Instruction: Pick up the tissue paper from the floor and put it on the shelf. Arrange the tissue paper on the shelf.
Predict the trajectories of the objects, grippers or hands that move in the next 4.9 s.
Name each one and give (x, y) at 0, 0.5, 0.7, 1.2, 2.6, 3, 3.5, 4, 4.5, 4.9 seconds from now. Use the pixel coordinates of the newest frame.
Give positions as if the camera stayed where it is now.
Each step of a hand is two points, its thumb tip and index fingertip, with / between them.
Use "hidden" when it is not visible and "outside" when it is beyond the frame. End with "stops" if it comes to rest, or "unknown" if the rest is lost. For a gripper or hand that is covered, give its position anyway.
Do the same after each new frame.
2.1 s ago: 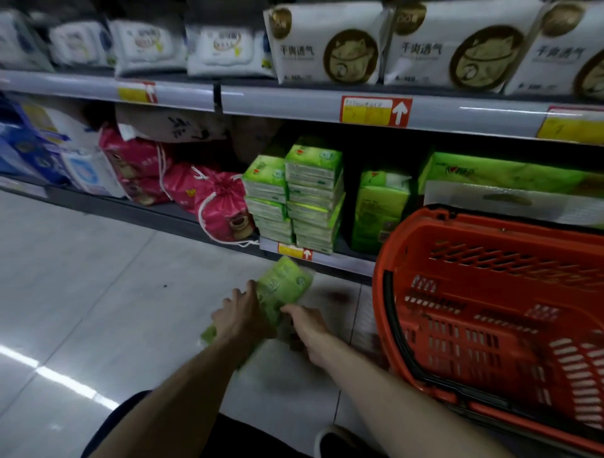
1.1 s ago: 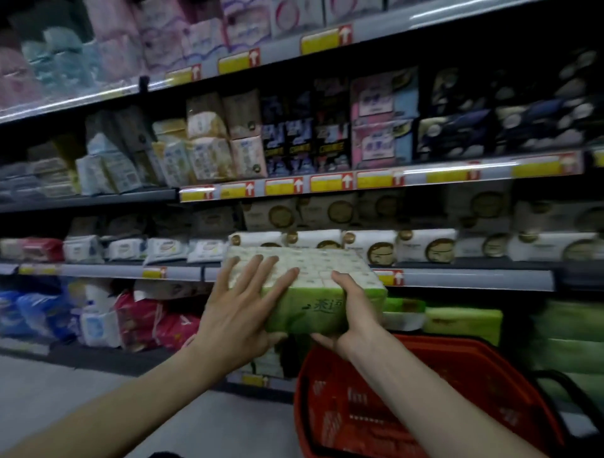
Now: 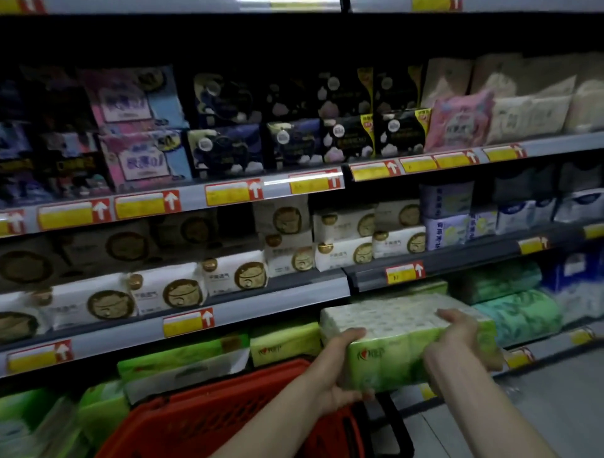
green and white tissue multipack: (408, 342) (408, 327) (406, 323) (400, 314) (398, 304) stops
red shopping basket: (236, 420) (236, 420) (236, 420) (236, 420) (236, 420) (236, 420) outside outside outside outside
left hand: (372, 334)/(379, 355) (385, 331)/(377, 332) (381, 328)/(372, 327) (373, 310)/(366, 314) (379, 340)/(384, 332) (377, 345)/(382, 335) (300, 368)/(311, 364) (185, 431)/(193, 391) (201, 453)/(206, 420) (223, 440)/(219, 449)
right hand: (439, 311)/(480, 337) (440, 308)/(469, 345) (436, 296)/(464, 344) (409, 301)/(440, 320) (399, 300)/(421, 307) (392, 312)/(411, 321) (318, 359)/(319, 356) (314, 420)/(307, 377) outside/(316, 418) (281, 388)/(287, 387)

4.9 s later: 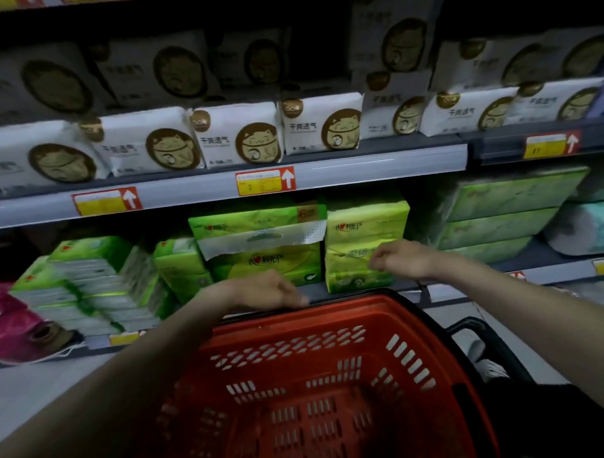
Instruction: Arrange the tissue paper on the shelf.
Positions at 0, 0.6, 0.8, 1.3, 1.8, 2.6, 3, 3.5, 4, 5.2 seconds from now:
left hand: (308, 303)/(301, 309) (332, 282)/(335, 271) (258, 276)/(267, 268) (226, 263)/(235, 261) (195, 296)/(192, 304) (181, 274)/(186, 268) (171, 305)/(177, 308) (67, 326)/(25, 320) (77, 312)/(51, 300) (80, 308)/(72, 292)
right hand: (365, 264)/(367, 264) (377, 260)/(371, 251) (323, 257)/(317, 242) (295, 254)/(293, 255) (259, 281)/(264, 279) (198, 300)/(207, 272) (179, 309)/(191, 291) (115, 307)/(138, 291) (119, 297)/(144, 293) (109, 287)/(139, 239)

